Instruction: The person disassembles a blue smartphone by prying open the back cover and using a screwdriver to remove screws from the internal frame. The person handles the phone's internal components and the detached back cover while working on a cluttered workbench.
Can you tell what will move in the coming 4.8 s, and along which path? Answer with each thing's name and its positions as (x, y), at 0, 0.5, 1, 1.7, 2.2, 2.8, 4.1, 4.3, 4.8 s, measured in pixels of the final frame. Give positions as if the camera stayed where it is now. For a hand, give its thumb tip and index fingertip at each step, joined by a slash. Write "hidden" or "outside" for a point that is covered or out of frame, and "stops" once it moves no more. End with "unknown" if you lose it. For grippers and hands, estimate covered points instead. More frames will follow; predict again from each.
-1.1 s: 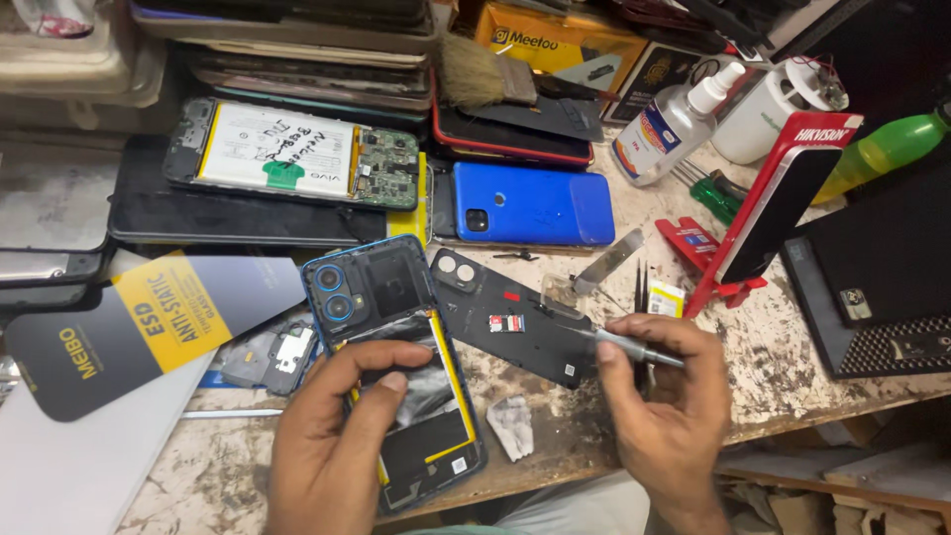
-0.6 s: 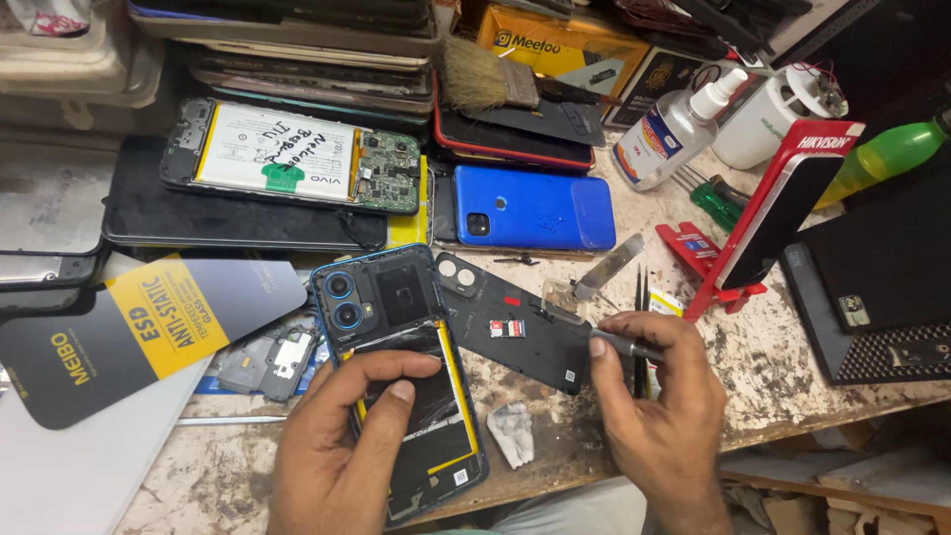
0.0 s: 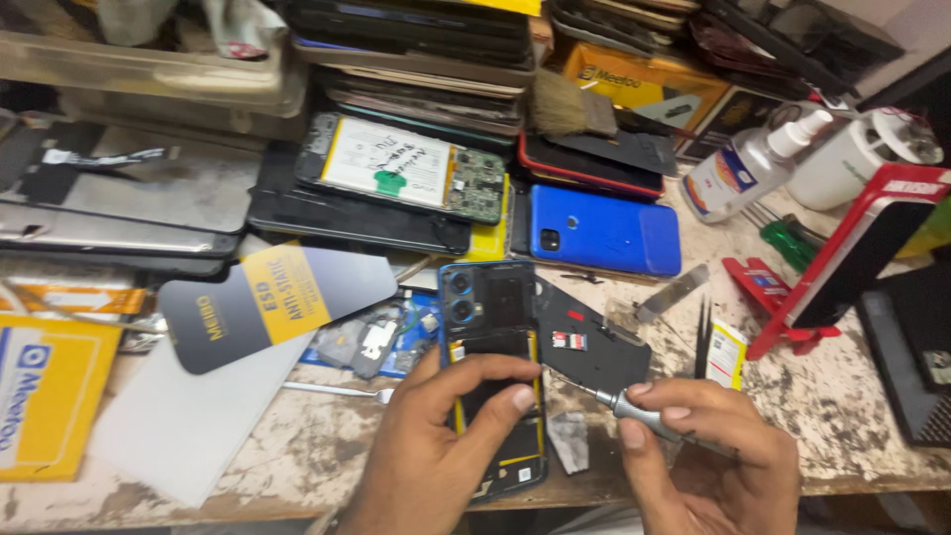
opened blue smartphone with yellow-edged battery: (493, 377) (496, 375) (494, 375) (485, 364) (472, 336) (475, 337) (472, 335) stops
silver precision screwdriver: (636, 412) (625, 417) (615, 420) (632, 429) (624, 448) (603, 442) (599, 437) (599, 430) (614, 436)
left hand: (522, 397)/(527, 375) (523, 393)/(526, 381) (522, 394)/(527, 385) (510, 388)/(515, 351) (496, 385)/(501, 309) (495, 385)/(501, 311) (493, 383)/(494, 303) stops
right hand: (626, 416)/(687, 407) (619, 424)/(679, 411) (605, 428)/(666, 418) (625, 437)/(693, 433) (623, 459)/(661, 455) (603, 473)/(620, 467) (596, 462)/(609, 433) (596, 453)/(603, 421) (594, 463)/(604, 421)

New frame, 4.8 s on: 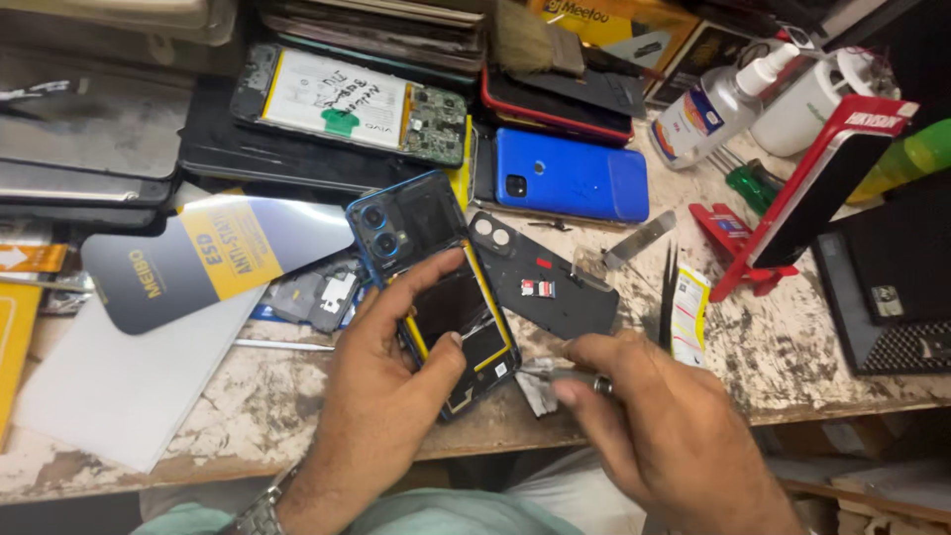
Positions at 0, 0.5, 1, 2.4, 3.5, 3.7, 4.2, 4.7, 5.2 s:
opened blue smartphone with yellow-edged battery: (434, 291) (431, 291) (424, 304) (458, 311) (475, 328) (476, 329) (471, 329) stops
silver precision screwdriver: (582, 380) (560, 385) (652, 342) (599, 345) (575, 304) (558, 305) (547, 291) (562, 266) (556, 287)
left hand: (460, 340)/(456, 259) (455, 340)/(453, 254) (449, 347)/(446, 272) (494, 336)/(494, 327) (486, 350)/(504, 314) (489, 348)/(508, 315) (487, 356)/(504, 315) (479, 356)/(495, 319) (477, 354)/(489, 319)
right hand: (564, 408)/(573, 367) (556, 408)/(568, 364) (631, 342)/(677, 329) (593, 348)/(650, 327) (560, 317)/(601, 297) (557, 331)/(579, 306) (549, 306)/(571, 257) (550, 288)/(558, 227) (554, 320)/(570, 266)

